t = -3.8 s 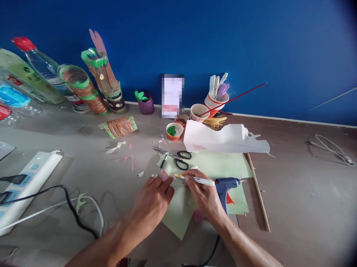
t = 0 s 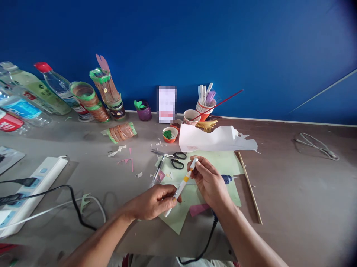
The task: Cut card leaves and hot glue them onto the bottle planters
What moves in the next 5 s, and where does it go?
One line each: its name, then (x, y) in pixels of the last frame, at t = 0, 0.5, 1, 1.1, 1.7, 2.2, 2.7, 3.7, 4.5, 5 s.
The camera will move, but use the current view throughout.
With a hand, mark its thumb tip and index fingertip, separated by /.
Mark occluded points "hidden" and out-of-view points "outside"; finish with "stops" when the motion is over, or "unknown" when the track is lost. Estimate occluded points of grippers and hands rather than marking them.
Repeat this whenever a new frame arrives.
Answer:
white marker with yellow band: (179, 191) (179, 189) (179, 187) (179, 186) (199, 183) (194, 181) (189, 164) stops
white marker cap: (194, 163) (191, 167) (190, 168) (191, 167) (204, 159) (193, 162) (189, 160) stops
left hand: (178, 203)/(179, 206) (179, 200)/(178, 204) (178, 193)/(175, 201) (177, 191)/(175, 201) (170, 177)/(174, 181) (165, 174)/(170, 172) (164, 175)/(169, 173) (165, 176)/(168, 177) stops
right hand: (196, 160)/(192, 160) (192, 164)/(188, 163) (191, 165)/(187, 168) (190, 166)/(187, 170) (201, 158)/(196, 159) (193, 165)/(187, 159) (178, 181)/(172, 180) (179, 183)/(174, 183) (177, 184)/(176, 185) (179, 179)/(174, 177)

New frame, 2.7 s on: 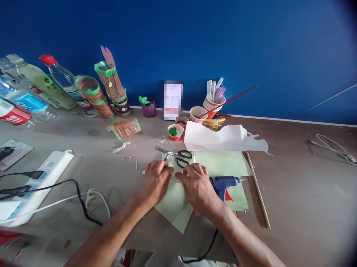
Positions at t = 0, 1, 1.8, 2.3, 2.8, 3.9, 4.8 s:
tiny yellow card cutout: hidden hidden hidden hidden (178, 180) (180, 179) (169, 174)
left hand: (169, 174)/(174, 171) (169, 174)/(172, 175) (169, 174)/(172, 176) (169, 174)/(172, 176) (173, 179)/(176, 182) (180, 178)/(178, 182) (170, 174)/(168, 172)
right hand: (183, 179)/(177, 178) (183, 182)/(179, 181) (181, 183)/(180, 183) (184, 178)/(179, 175) (181, 178)/(181, 186) (185, 179)/(182, 186) (187, 178)/(181, 182)

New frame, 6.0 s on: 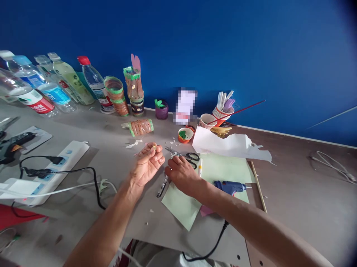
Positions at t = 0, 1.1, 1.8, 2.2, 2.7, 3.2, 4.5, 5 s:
tiny yellow card cutout: (155, 147) (178, 164) (180, 165) stops
black and clear pen: (163, 186) (221, 185) (221, 192) stops
left hand: (157, 150)/(155, 146) (180, 164)/(179, 163) (182, 166)/(180, 164) stops
right hand: (171, 172)/(170, 175) (198, 178)/(193, 170) (195, 177)/(189, 176) (196, 176)/(189, 176) (195, 178)/(189, 177) stops

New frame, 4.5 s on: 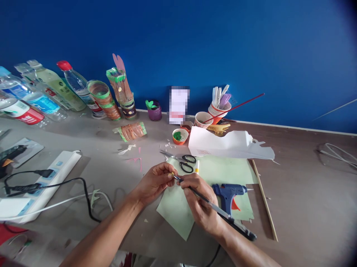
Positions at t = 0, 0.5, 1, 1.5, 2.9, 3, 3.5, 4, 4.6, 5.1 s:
tiny yellow card cutout: (172, 174) (172, 174) (171, 172) (163, 165) hidden hidden hidden hidden hidden hidden
black and clear pen: (215, 208) (215, 208) (219, 208) (190, 207) (184, 216) (187, 214) (189, 211) stops
left hand: (175, 175)/(174, 172) (175, 175)/(174, 172) (173, 172)/(172, 170) (164, 166)/(164, 163) (153, 156)/(152, 155) (156, 158)/(154, 157) (155, 164)/(161, 165) (155, 167)/(162, 168) (159, 172)/(163, 177) (160, 175)/(163, 179)
right hand: (188, 189)/(181, 189) (188, 189)/(181, 188) (192, 186)/(184, 181) (182, 186)/(173, 178) (174, 198)/(166, 191) (176, 196)/(167, 188) (178, 193)/(170, 183) (179, 191)/(171, 183) stops

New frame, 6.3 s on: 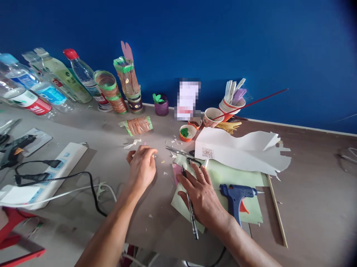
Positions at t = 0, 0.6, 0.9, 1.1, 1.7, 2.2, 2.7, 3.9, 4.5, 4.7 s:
black and clear pen: (190, 203) (189, 203) (188, 204) (188, 204) (188, 204) (182, 221) (184, 216) (187, 215) stops
small pale card scrap: (153, 171) (153, 171) (153, 171) (153, 171) (153, 171) (153, 171) (154, 170) (155, 153) (159, 156) (154, 151)
left hand: (149, 156)/(157, 153) (148, 155)/(156, 157) (151, 151)/(154, 151) (157, 154)/(162, 149) (152, 152)/(158, 146) (124, 146)/(118, 137) (149, 165)/(153, 167) (157, 154)/(158, 146) (161, 156)/(160, 152) (150, 148)/(150, 147)
right hand: (184, 188)/(176, 177) (186, 187)/(178, 177) (185, 189)/(178, 177) (185, 189)/(178, 177) (186, 189)/(178, 177) (177, 203)/(166, 191) (178, 199)/(169, 188) (180, 198)/(171, 187) stops

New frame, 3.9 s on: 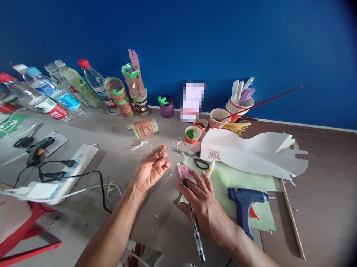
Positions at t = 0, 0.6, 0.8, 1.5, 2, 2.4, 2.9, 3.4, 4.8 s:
black and clear pen: (193, 217) (194, 218) (195, 217) (195, 217) (193, 217) (194, 217) (194, 217) (195, 215) (220, 212)
small pale card scrap: (161, 155) (165, 157) (160, 153) (152, 150) (152, 151) (153, 152) (159, 151) (155, 151) (197, 187)
left hand: (162, 155)/(163, 148) (166, 158)/(166, 153) (156, 150)/(156, 148) (149, 152)/(153, 146) (150, 153)/(153, 151) (149, 154)/(151, 153) (154, 152)/(158, 151) (155, 149)/(156, 148) (195, 192)/(198, 170)
right hand: (186, 199)/(177, 188) (187, 197)/(178, 187) (187, 198)/(178, 187) (188, 199)/(178, 187) (187, 200)/(178, 188) (187, 199)/(178, 187) (187, 199)/(179, 187) (187, 197)/(179, 185) (201, 183)/(199, 174)

